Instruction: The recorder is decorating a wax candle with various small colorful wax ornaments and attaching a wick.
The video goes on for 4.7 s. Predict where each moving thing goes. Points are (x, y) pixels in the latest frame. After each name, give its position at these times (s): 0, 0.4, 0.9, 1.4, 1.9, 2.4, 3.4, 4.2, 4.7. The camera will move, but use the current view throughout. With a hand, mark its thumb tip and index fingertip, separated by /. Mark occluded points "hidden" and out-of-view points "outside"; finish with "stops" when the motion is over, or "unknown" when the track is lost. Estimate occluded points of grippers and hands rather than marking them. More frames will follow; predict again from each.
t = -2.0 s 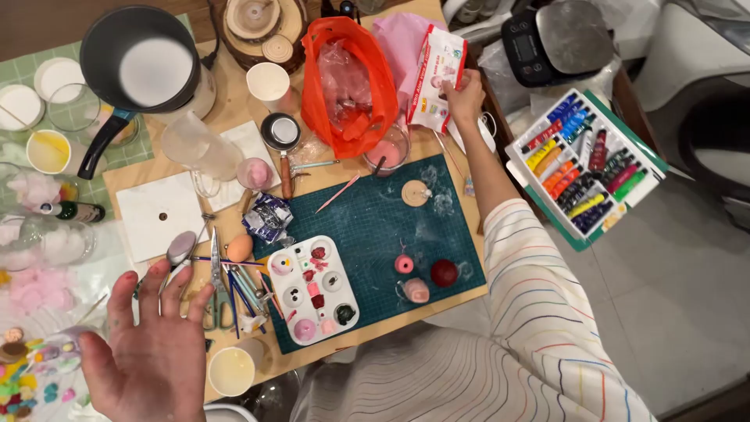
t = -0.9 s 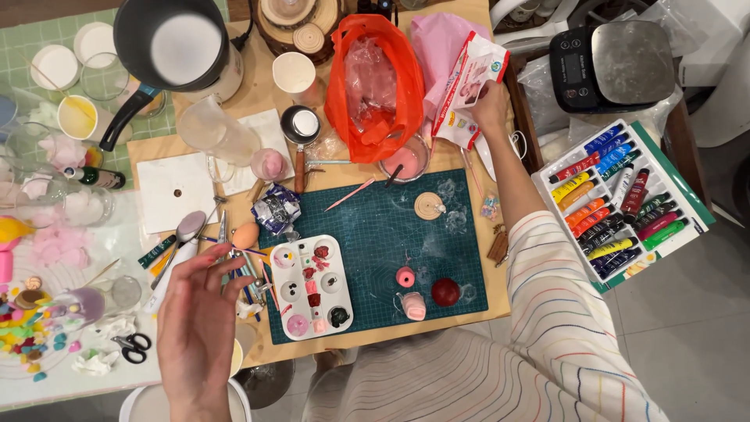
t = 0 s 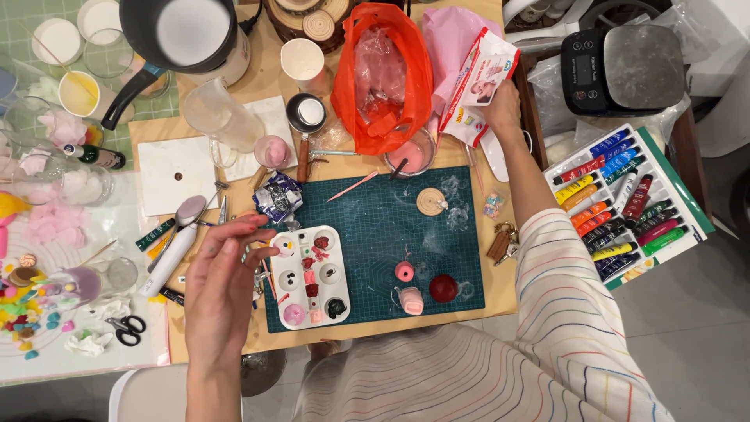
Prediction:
left hand: (232, 243)/(250, 227) (261, 234)/(279, 222) (257, 239)/(276, 231) (326, 191)/(336, 183) (468, 119)/(480, 85) (461, 105)/(465, 91) (467, 109)/(465, 94) (465, 108)/(467, 101) (460, 112)/(463, 105)
right hand: (469, 102)/(490, 83) (472, 103)/(480, 93) (473, 94)/(480, 92) (467, 108)/(484, 91) (480, 92)/(470, 83) (489, 95)/(481, 92) (483, 99)/(485, 92) (490, 100)/(485, 101) (483, 99)/(485, 101)

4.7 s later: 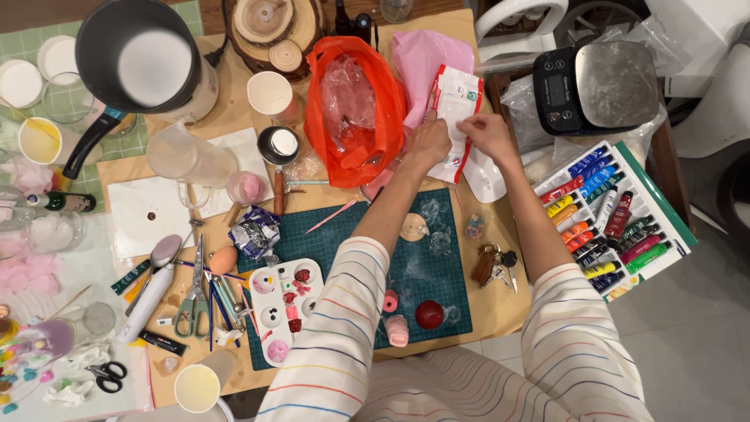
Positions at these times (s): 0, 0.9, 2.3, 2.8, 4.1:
red and white wet wipes pack: (452, 120) (464, 122) (449, 125) (449, 159) (449, 159)
white wet wipe: hidden (468, 131) (491, 166) (496, 139) (499, 122)
left hand: (440, 137)/(442, 130) (441, 141)/(442, 131) (428, 135)/(438, 115) (466, 168)/(479, 139) (483, 130)/(490, 95)
right hand: (460, 123)/(462, 126) (489, 128)/(489, 124) (525, 140)/(513, 136) (520, 119)/(516, 113) (554, 86)/(536, 75)

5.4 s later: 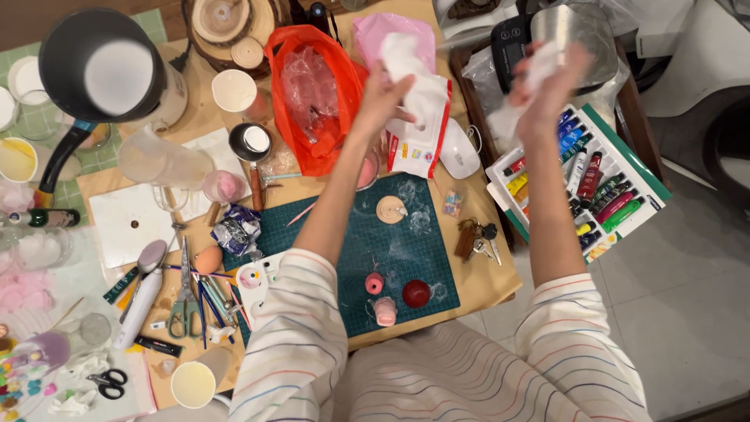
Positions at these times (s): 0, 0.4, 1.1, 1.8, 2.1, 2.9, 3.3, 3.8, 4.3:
red and white wet wipes pack: (418, 129) (418, 120) (424, 120) (430, 118) (433, 118) (440, 132) stops
white wet wipe: (527, 88) (449, 155) hidden hidden hidden (435, 139) (458, 110) (397, 146) (315, 328)
folded white wet wipe: (401, 59) (416, 119) (392, 106) (398, 105) (406, 104) (397, 125) stops
left hand: (412, 76)/(402, 62) (408, 113)/(418, 98) (413, 132)/(416, 105) (420, 127)/(411, 104) (427, 126)/(421, 120) (418, 123)/(417, 119) (462, 129)/(452, 101) (398, 205)/(392, 190) (249, 331)/(242, 324)
right hand: (569, 50)/(533, 56) (424, 126)/(439, 127) (423, 129)/(434, 125) (429, 130)/(427, 124) (437, 129)/(431, 124) (435, 124)/(433, 127) (473, 103)/(468, 92) (387, 148)/(410, 106) (264, 273)/(256, 246)

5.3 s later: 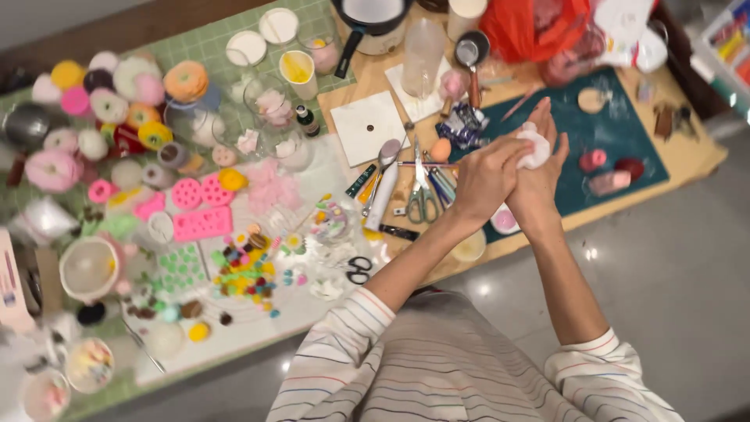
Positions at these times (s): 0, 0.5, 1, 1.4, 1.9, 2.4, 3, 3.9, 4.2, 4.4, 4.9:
white wet wipe: (532, 147) (502, 247) (446, 254) (434, 310) (435, 316) (480, 297) (497, 308) (451, 332) (465, 299) (454, 320) (429, 309)
left hand: (518, 152)/(530, 143) (507, 256)/(510, 237) (442, 252)/(450, 246) (426, 296)/(432, 296) (423, 319)/(436, 308) (454, 291)/(468, 290) (499, 317)/(501, 304) (455, 282)/(450, 270) (467, 276)/(475, 260) (461, 236)/(467, 220) (464, 212)/(472, 201)
right hand: (498, 148)/(540, 103) (491, 230)/(524, 200) (461, 280)/(483, 264) (432, 335)/(430, 325) (480, 310)/(436, 327) (491, 329)/(505, 295) (503, 324)/(493, 294) (454, 328)/(457, 300) (467, 285)/(466, 266) (451, 313)/(466, 294) (428, 300)/(434, 306)

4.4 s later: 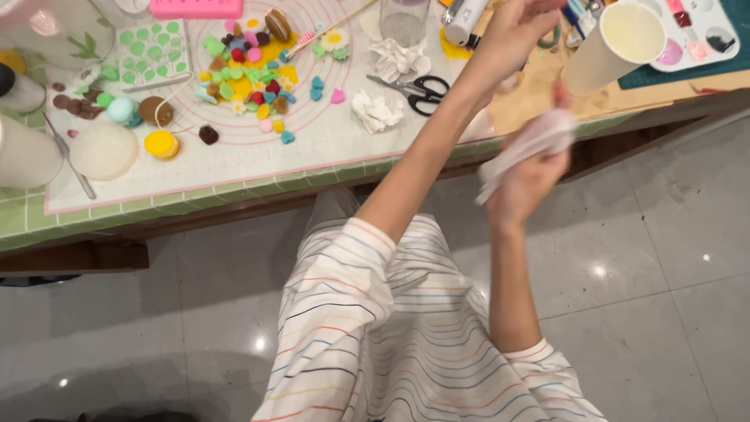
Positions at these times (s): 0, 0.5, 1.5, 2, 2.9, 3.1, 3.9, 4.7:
white wet wipe: (527, 147) (476, 146) (473, 148) (433, 163) (356, 192) (258, 153) (278, 144) (358, 142)
left hand: (557, 8)/outside (544, 25)/(559, 9) (454, 165)/(444, 87) (171, 112)/(176, 108) (341, 195)/(353, 169) (283, 172)/(285, 143) (294, 152)/(278, 121) (437, 178)/(445, 161)
right hand: (531, 117)/(562, 90) (478, 128)/(489, 136) (478, 92)/(441, 74) (335, 104)/(262, 128) (294, 177)/(248, 145) (315, 187)/(280, 160) (292, 148)/(271, 136) (295, 149)/(292, 140)

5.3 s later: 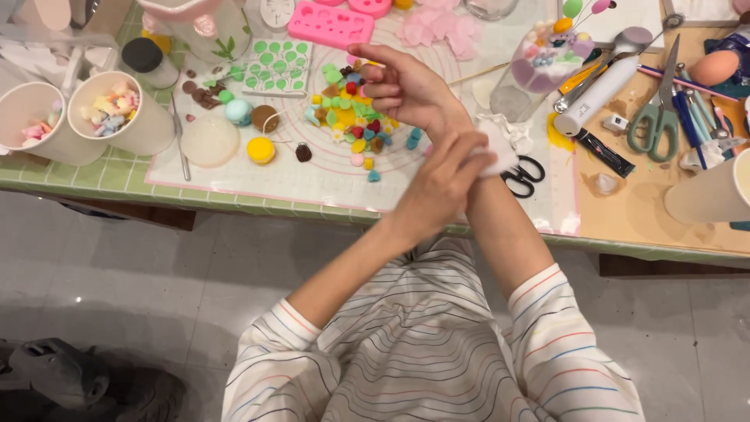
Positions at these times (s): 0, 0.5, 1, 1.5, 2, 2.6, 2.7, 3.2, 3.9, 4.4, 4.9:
white wet wipe: (495, 152) (387, 119) (261, 81) (110, 169) (115, 160) stops
white candle wick string: (272, 116) (272, 116) (272, 116) (272, 116) (272, 116) (340, 153) (351, 159) (412, 192) (462, 232) (417, 211) hidden
crumpled white tissue with green stain: (447, 169) (447, 169) (447, 169) (447, 169) (447, 169) (447, 169) (447, 169) (447, 169) (447, 169) (459, 172) (445, 147)
left hand: (468, 179)/(490, 154) (467, 174)/(474, 159) (264, 92)/(262, 66) (133, 169)/(108, 158) (125, 158)/(91, 160) (296, 86)/(288, 84) (294, 68)/(291, 72) (405, 189)/(403, 193) (459, 243)/(453, 236) (420, 202)/(413, 205) (252, 84)/(253, 86)
right hand: (368, 49)/(356, 54) (366, 51)/(358, 59) (367, 99)/(369, 94) (379, 176)/(375, 171) (413, 164)/(406, 155) (444, 177)/(434, 169) (442, 175)/(429, 169) (453, 188)/(436, 171) (479, 234)/(481, 231) (469, 179)/(475, 154) (462, 177)/(465, 161)

